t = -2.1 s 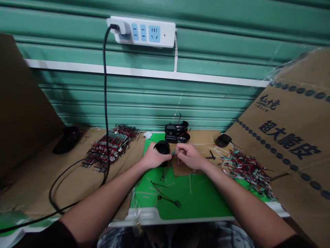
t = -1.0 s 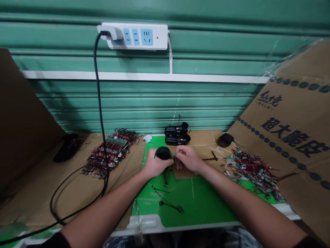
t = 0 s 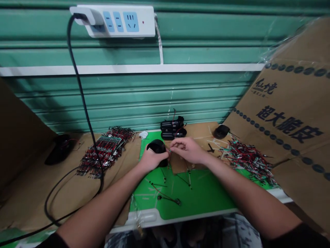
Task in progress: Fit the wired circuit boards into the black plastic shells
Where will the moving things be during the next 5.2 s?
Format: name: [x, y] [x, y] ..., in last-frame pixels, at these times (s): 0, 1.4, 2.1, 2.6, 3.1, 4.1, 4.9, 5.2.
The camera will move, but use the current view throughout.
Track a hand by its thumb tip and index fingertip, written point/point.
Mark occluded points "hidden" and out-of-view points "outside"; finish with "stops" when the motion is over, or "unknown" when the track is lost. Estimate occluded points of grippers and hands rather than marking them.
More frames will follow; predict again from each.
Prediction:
black plastic shell: [158, 149] [153, 144] [150, 144] [153, 146] [152, 145] [155, 148] [164, 152] [165, 153]
wired circuit board: [169, 151] [167, 146] [173, 142] [168, 146] [168, 143] [168, 147] stops
left hand: [171, 154]/[169, 154] [169, 143]/[162, 141] [165, 140]/[158, 140] [168, 143]/[163, 144] [167, 142]/[160, 142] [169, 144]/[165, 144] [167, 145]/[167, 143] [169, 146]/[168, 143]
right hand: [170, 150]/[170, 150] [166, 150]/[169, 149] [172, 140]/[174, 139] [166, 148]/[169, 148] [169, 143]/[171, 142] [169, 148]/[166, 143] stops

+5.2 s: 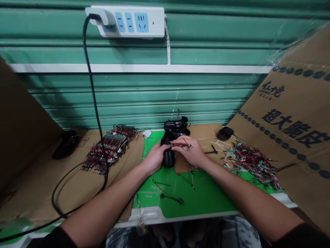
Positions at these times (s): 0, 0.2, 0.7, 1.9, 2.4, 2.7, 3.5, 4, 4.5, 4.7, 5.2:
black plastic shell: [168, 152] [168, 152] [169, 152] [167, 150] [170, 152] [170, 153] [163, 147] [171, 158] [172, 159] stops
left hand: [172, 145]/[171, 142] [174, 145]/[171, 142] [174, 145]/[171, 142] [171, 144]/[168, 140] [173, 145]/[171, 140] [173, 146]/[171, 141] [166, 139]/[164, 140] [178, 150]/[176, 144] [177, 147]/[178, 145] [177, 148]/[177, 146] [176, 149]/[179, 149]
right hand: [172, 147]/[170, 143] [172, 147]/[170, 143] [173, 147]/[169, 144] [172, 145]/[173, 143] [171, 146]/[172, 149] [172, 146]/[176, 149] [175, 156]/[169, 150] [177, 142]/[176, 140] [177, 142]/[175, 140] [178, 142]/[175, 142] [178, 143]/[176, 143]

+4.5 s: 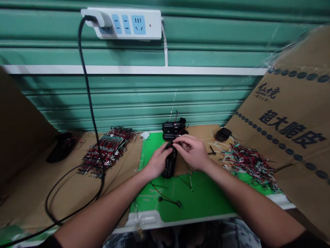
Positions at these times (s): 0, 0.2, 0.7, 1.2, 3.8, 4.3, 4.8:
left hand: [175, 149]/[176, 147] [175, 150]/[176, 149] [174, 151]/[177, 151] [169, 147]/[169, 144] unknown
right hand: [175, 144]/[173, 143] [177, 144]/[173, 145] [177, 145]/[174, 145] [179, 153]/[173, 147] [177, 139]/[180, 139] [175, 123]/[181, 125] [178, 128]/[179, 130]

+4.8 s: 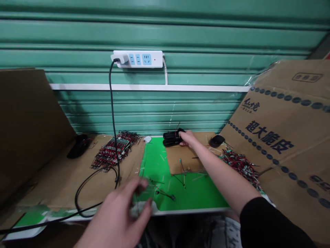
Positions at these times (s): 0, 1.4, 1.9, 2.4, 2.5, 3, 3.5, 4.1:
black plastic shell: [217, 141] [217, 141] [215, 141] [179, 141] [172, 143] [177, 142] [176, 142] [171, 142]
wired circuit board: [184, 172] [184, 172] [184, 172] [184, 172] [184, 172] [184, 171] [183, 147] [185, 150]
right hand: [177, 134]/[178, 135] [220, 142]/[222, 137] [215, 145]/[216, 142] [175, 144]/[178, 144] [168, 144]/[171, 145] [178, 164]/[185, 163] [182, 147]/[186, 150] [185, 149]/[188, 152]

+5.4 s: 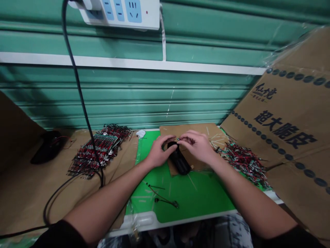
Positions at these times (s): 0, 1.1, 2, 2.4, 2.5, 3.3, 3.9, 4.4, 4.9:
black plastic shell: [178, 158] [179, 158] [178, 158] [178, 158] [178, 159] [176, 157] [171, 147] stops
left hand: [176, 147]/[177, 139] [179, 145]/[180, 146] [175, 141]/[176, 141] [174, 142]/[177, 141] [175, 142]/[176, 142] [182, 154]/[171, 149] [174, 141]/[172, 141] [176, 143]/[173, 141] [177, 143]/[174, 142]
right hand: [179, 141]/[179, 141] [185, 136]/[182, 137] [182, 135]/[181, 136] [176, 143]/[174, 137] [176, 143]/[173, 140] [181, 138]/[181, 133] [176, 144]/[174, 141] stops

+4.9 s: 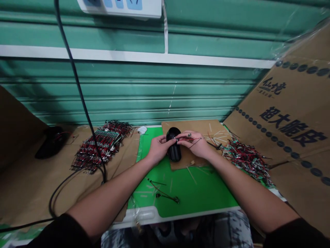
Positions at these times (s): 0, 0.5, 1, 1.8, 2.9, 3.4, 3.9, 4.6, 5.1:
black plastic shell: [174, 145] [175, 145] [174, 146] [174, 145] [173, 146] [165, 139] [163, 141] [173, 147] [173, 149]
wired circuit board: [177, 139] [177, 139] [177, 140] [176, 139] [176, 141] [168, 135] [168, 137] [176, 138] [176, 141]
left hand: [178, 140]/[175, 139] [178, 140]/[175, 139] [179, 140]/[175, 139] [178, 140]/[174, 138] [177, 142]/[174, 138] [169, 135]/[167, 135] [167, 131]/[168, 136] [180, 145]/[178, 140] [177, 140]/[178, 139]
right hand: [177, 142]/[175, 139] [178, 142]/[176, 139] [178, 142]/[175, 139] [178, 143]/[175, 139] [175, 141]/[178, 141] [182, 146]/[178, 134] [182, 136]/[182, 135] [179, 133]/[178, 134] [179, 134]/[177, 133]

